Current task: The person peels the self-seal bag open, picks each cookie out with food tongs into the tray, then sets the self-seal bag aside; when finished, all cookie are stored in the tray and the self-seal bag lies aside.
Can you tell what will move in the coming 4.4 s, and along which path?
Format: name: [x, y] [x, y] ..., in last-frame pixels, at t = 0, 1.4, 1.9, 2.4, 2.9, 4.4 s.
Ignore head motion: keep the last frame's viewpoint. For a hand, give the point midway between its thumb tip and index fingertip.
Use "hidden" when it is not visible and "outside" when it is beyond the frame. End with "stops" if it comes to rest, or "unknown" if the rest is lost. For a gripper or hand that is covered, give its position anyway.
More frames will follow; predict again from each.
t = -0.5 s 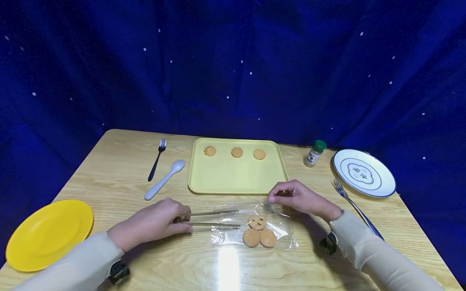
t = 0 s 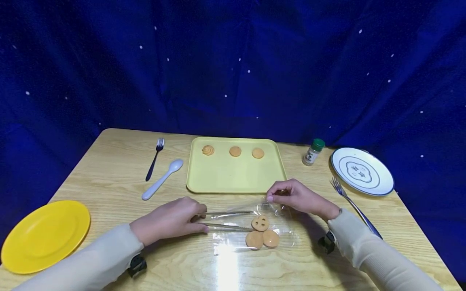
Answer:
metal food tongs: [217, 220] [221, 217] [193, 214] [163, 196] [183, 178] [179, 208]
smiley-face cookie: [260, 223] [253, 214] [230, 212] [197, 185] [209, 170] [210, 169]
left hand: [205, 224] [209, 222] [183, 221] [156, 206] [177, 188] [168, 214]

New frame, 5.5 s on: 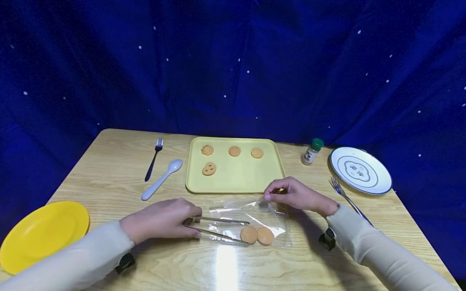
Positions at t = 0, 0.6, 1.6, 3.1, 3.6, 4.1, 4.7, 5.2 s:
metal food tongs: [209, 226] [212, 227] [175, 185] [195, 185] [175, 218] [205, 227] [225, 230] [231, 230]
plain round cookie: [248, 235] [248, 235] [212, 180] [237, 171] stops
left hand: [197, 226] [199, 228] [171, 191] [182, 193] [166, 222] [196, 229] [213, 231] [219, 231]

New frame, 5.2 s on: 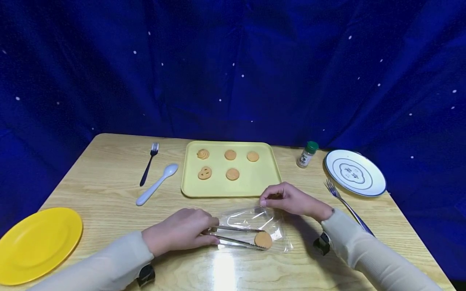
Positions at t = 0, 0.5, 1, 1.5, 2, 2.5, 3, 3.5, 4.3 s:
metal food tongs: [227, 234] [210, 230] [174, 220] [198, 182] [230, 179] [231, 180] [204, 187] [156, 227] [149, 234]
plain round cookie: [263, 240] [248, 233] [215, 217] [235, 173] [256, 173] stops
left hand: [214, 235] [198, 233] [167, 223] [192, 190] [226, 186] [227, 186] [201, 195] [159, 235] [156, 233]
right hand: [261, 202] [264, 203] [271, 202] [273, 204] [273, 205] [273, 205] [272, 205] [271, 208] [271, 209]

